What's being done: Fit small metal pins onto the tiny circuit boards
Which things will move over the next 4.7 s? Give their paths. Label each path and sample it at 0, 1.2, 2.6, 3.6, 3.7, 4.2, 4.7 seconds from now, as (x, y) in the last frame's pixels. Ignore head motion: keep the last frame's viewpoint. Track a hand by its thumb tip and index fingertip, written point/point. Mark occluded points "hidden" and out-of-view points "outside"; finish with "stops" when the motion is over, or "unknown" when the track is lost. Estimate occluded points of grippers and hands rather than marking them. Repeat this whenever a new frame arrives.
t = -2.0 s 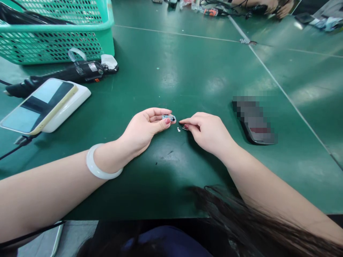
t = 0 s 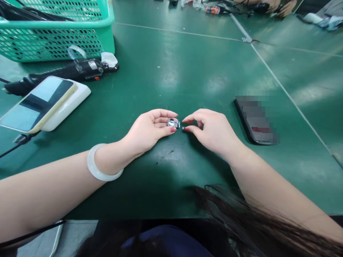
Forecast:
left hand: (179, 128)/(177, 117) (180, 130)/(177, 118) (181, 133)/(178, 120) (181, 136)/(180, 123) (181, 137)/(180, 123) (179, 128)/(176, 116) (178, 126)/(175, 114)
right hand: (188, 125)/(183, 123) (181, 126)/(173, 127) (180, 125)/(175, 128) (180, 125)/(178, 130) (179, 125)/(179, 130) (195, 123)/(191, 126) (189, 126)/(188, 130)

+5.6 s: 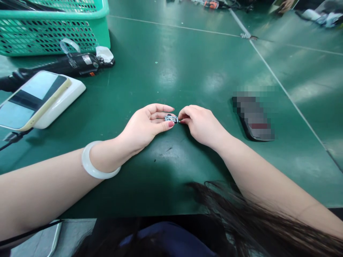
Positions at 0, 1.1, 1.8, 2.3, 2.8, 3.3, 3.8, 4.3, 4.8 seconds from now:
flat slotted metal pin: (180, 121) (187, 119) (186, 121) (185, 122) (186, 127) (181, 121) (174, 122) stops
left hand: (176, 123)/(173, 111) (176, 123)/(173, 111) (177, 123)/(173, 111) (177, 125)/(174, 112) (178, 127)/(175, 115) (179, 129)/(176, 116) (179, 129)/(177, 117) (178, 128)/(176, 115) (176, 125)/(175, 112)
right hand: (186, 119)/(179, 121) (192, 117)/(189, 117) (191, 118)/(189, 122) (194, 119)/(189, 124) (193, 122)/(187, 126) (189, 117)/(184, 123) (182, 118)/(177, 124) (183, 118)/(178, 120) (177, 122)/(176, 120)

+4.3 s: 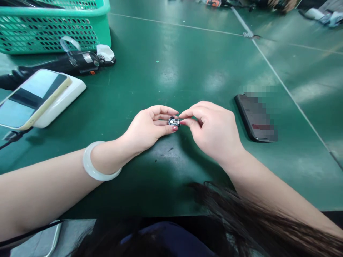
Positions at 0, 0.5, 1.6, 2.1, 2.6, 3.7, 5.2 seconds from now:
tiny circuit board: (174, 122) (174, 120) hidden hidden hidden (155, 106) (171, 120)
right hand: (184, 118)/(179, 121) (179, 122)/(177, 120) (170, 128)/(167, 122) (172, 127)/(168, 123) (170, 127)/(167, 126) (167, 122)/(159, 107) (177, 117)/(178, 123)

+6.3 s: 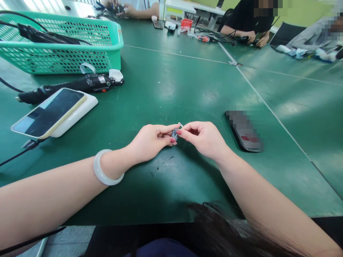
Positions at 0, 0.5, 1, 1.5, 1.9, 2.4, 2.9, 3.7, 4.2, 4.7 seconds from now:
tiny circuit board: (175, 134) (175, 133) (175, 134) (166, 123) (165, 124) (168, 127) (173, 132) (172, 133) (171, 128) (168, 126)
flat slotted metal pin: (180, 124) (180, 124) (180, 124) (180, 124) (181, 125) (182, 127) (179, 131) (175, 132) (182, 129) hidden
left hand: (175, 140)/(180, 126) (176, 139)/(181, 125) (177, 140)/(181, 125) (172, 126)/(172, 122) (170, 125)/(169, 119) (170, 126)/(171, 122) (177, 137)/(173, 129) (178, 137)/(173, 131) (174, 130)/(170, 125) (172, 129)/(169, 122)
right hand: (175, 132)/(180, 139) (176, 130)/(180, 138) (177, 130)/(180, 136) (186, 123)/(183, 122) (183, 123)/(181, 126) (183, 125)/(182, 128) (179, 128)/(180, 131) (179, 130)/(176, 133) (186, 127)/(183, 131) (184, 128)/(182, 131)

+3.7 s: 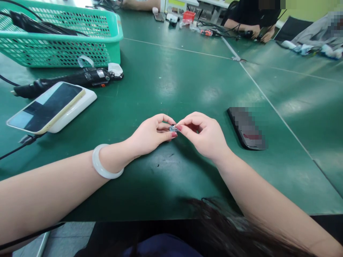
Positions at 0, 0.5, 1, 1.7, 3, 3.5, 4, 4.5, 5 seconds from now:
tiny circuit board: (173, 129) (172, 124) (169, 122) (171, 129) (164, 118) (168, 122) (168, 123) (171, 124) (171, 124)
flat slotted metal pin: (176, 128) (183, 125) hidden hidden hidden (183, 129) stops
small metal pin: (182, 127) (182, 127) (182, 128) (176, 126) hidden (175, 122) hidden hidden hidden
left hand: (178, 133)/(174, 127) (174, 127)/(171, 121) (172, 125)/(169, 118) (176, 133)/(173, 125) (166, 118)/(163, 114) (173, 124)/(167, 120) (175, 125)/(168, 121) stops
right hand: (179, 126)/(177, 130) (187, 123)/(184, 127) (185, 125)/(183, 128) (181, 126)/(177, 130) (169, 130)/(168, 129) (182, 119)/(175, 122) (178, 121)/(170, 124) (188, 128)/(185, 129) (191, 127)/(187, 130)

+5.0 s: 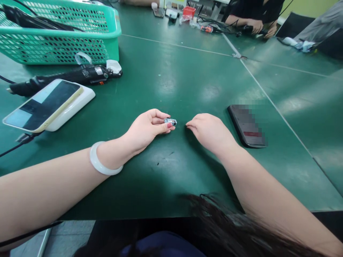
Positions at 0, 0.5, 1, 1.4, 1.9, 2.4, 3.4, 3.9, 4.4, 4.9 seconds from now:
flat slotted metal pin: (183, 127) (183, 128) (184, 125) (175, 125) stops
left hand: (174, 125)/(168, 119) (175, 128)/(169, 120) (176, 130)/(171, 122) (176, 132)/(172, 123) (177, 133)/(172, 125) (177, 133)/(172, 125) stops
right hand: (191, 125)/(186, 128) (188, 125)/(184, 129) (190, 122)/(187, 127) (181, 122)/(179, 127) (181, 123)/(178, 128) (180, 124)/(177, 128) (181, 124)/(178, 128) (184, 123)/(179, 127) (179, 125)/(176, 128) (179, 125)/(177, 129)

